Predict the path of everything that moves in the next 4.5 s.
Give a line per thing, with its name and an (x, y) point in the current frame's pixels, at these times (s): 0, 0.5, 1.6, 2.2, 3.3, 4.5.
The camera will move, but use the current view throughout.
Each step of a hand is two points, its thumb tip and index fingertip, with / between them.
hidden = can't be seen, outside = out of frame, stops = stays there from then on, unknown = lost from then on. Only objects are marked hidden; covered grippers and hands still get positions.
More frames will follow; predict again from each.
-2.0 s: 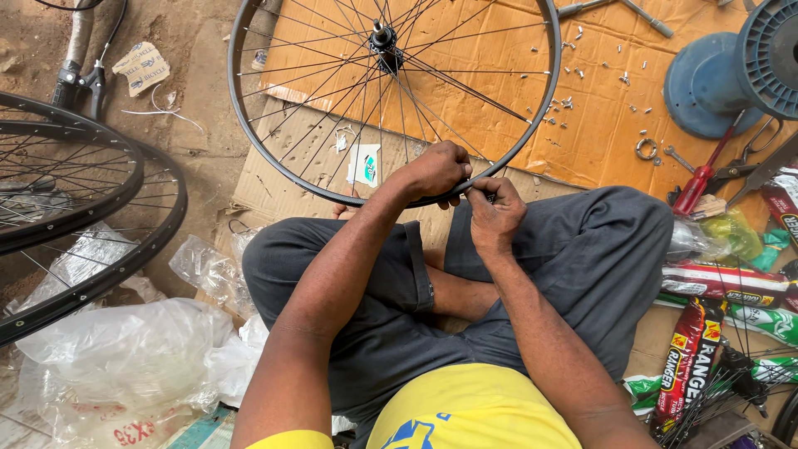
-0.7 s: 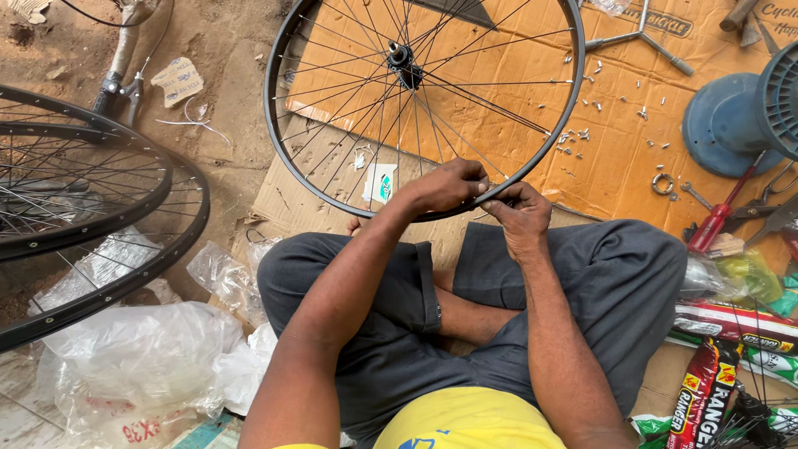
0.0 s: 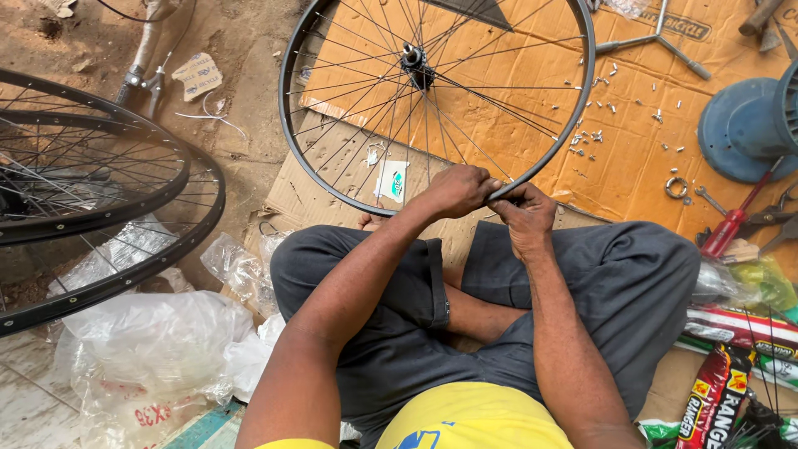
left hand: (493, 180)/(476, 189) (481, 146)/(483, 160) (417, 179)/(413, 172) (419, 109)/(398, 108) (422, 110)/(414, 117) (437, 120)/(436, 112)
right hand: (491, 200)/(497, 194) (489, 200)/(496, 195) (484, 152)/(493, 152) (426, 104)/(441, 103) (442, 61)/(436, 70) (490, 175)/(488, 188)

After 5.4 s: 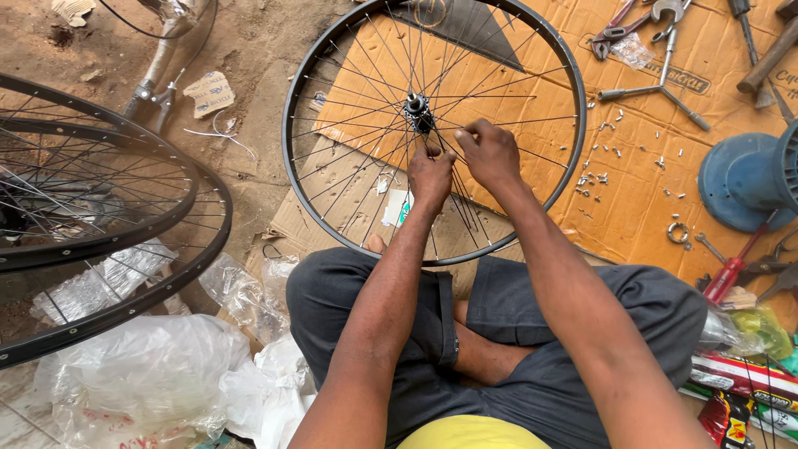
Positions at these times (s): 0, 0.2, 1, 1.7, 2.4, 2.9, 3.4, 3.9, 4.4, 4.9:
black spoked bicycle wheel: (420, 116) (422, 118) (422, 114) (422, 110) (437, 117) (433, 115) (430, 107) (434, 111) stops
left hand: (453, 154)/(437, 153) (447, 153)/(441, 152) (434, 138)/(448, 148) (459, 163)/(459, 168) (464, 248)/(457, 254) (494, 212)/(485, 215) (498, 199)/(492, 204) (502, 203)/(491, 209) stops
right hand: (457, 132)/(467, 131) (421, 140)/(439, 120) (463, 154)/(483, 166) (527, 162)/(533, 156) (560, 234)/(553, 220) (551, 223)/(547, 215) (513, 238)/(511, 232) (502, 235)/(505, 234) stops

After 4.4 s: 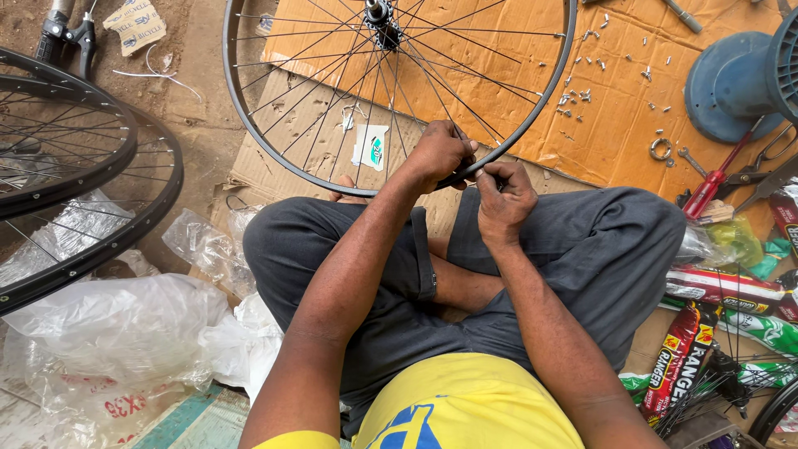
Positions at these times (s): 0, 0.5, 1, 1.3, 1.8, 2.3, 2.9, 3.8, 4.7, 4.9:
black spoked bicycle wheel: (385, 29) (386, 32) (386, 35) (378, 26) (373, 28) (373, 18) (375, 23) (377, 37) (380, 23) (379, 23)
left hand: (476, 139)/(466, 147) (476, 140)/(466, 147) (471, 154)/(454, 152) (479, 157)/(469, 159) (481, 141)/(463, 157) (482, 156)/(477, 159) (483, 150)/(469, 154) (313, 39)/(316, 43) (245, 97)/(223, 83) (248, 98)/(221, 83)

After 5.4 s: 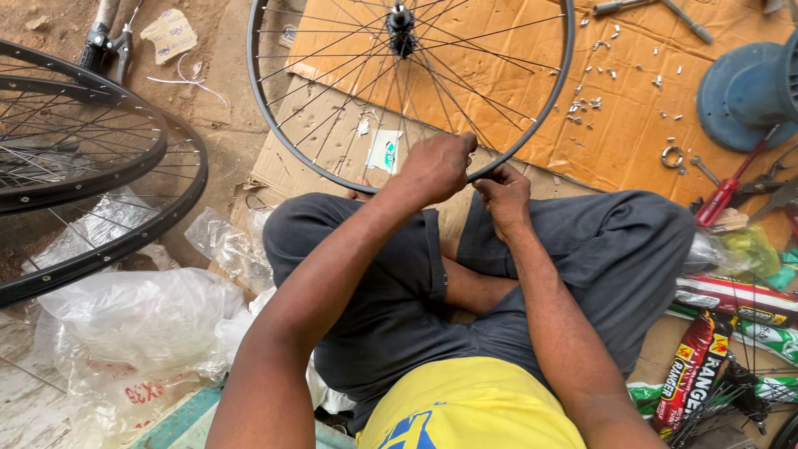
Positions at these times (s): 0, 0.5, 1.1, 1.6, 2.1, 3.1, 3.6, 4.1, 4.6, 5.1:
black spoked bicycle wheel: (401, 34) (417, 45) (409, 46) (405, 33) (405, 35) (400, 39) (392, 38) stops
left hand: (463, 164)/(465, 152) (475, 174)/(458, 184) (462, 170)/(457, 174) (482, 145)/(475, 159) (487, 149)/(484, 160) (487, 151)/(487, 159) (487, 144)/(472, 155) (486, 147)/(475, 157) (492, 156)/(486, 156) (486, 148)/(477, 161)
right hand: (479, 184)/(482, 181) (538, 164)/(536, 155) (521, 156)/(526, 159) (517, 161)/(523, 162) (489, 169)/(492, 167) (487, 168)/(500, 165) (483, 167)/(489, 161) stops

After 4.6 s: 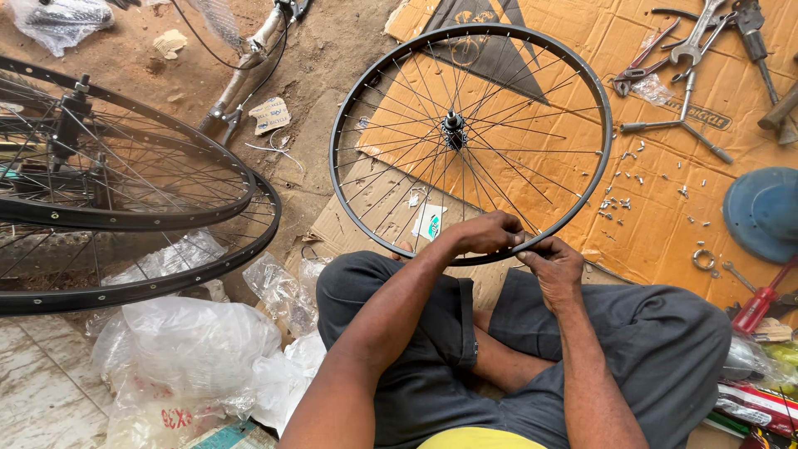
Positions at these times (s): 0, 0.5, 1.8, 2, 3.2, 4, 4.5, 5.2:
black spoked bicycle wheel: (455, 132) (456, 131) (465, 122) (465, 118) (476, 120) (467, 127) stops
left hand: (531, 243)/(526, 242) (526, 235)/(517, 245) (482, 151)/(458, 149) (475, 163)/(464, 162) (490, 138)/(485, 137) (520, 241)/(508, 239) (541, 224)/(530, 225) (540, 222)/(529, 219)
right hand: (524, 255)/(529, 248) (524, 251)/(528, 247) (578, 221)/(583, 221) (576, 216)/(582, 213) (555, 223)/(560, 221) (582, 223)/(581, 227) (548, 253)/(549, 248) (544, 243)/(549, 242)

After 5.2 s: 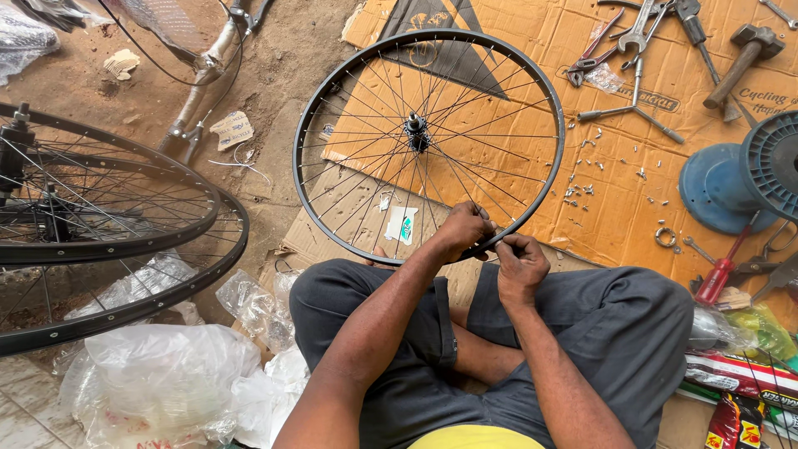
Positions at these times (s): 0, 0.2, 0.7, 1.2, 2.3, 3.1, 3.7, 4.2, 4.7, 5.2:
left hand: (494, 222)/(484, 219) (496, 219)/(486, 218) (492, 232)/(479, 223) (502, 232)/(490, 238) (496, 228)/(481, 237) (497, 231)/(486, 238) (475, 210)/(469, 198) (493, 214)/(490, 211) (499, 218)/(493, 229) (495, 221)/(491, 231)
right hand: (499, 241)/(504, 240) (495, 244)/(499, 241) (496, 243)/(502, 238) (500, 247)/(503, 241) (533, 242)/(533, 233) (539, 231)/(540, 232) (514, 221)/(516, 222) (507, 230)/(510, 231) (501, 236)/(502, 233) (498, 236)/(501, 234)

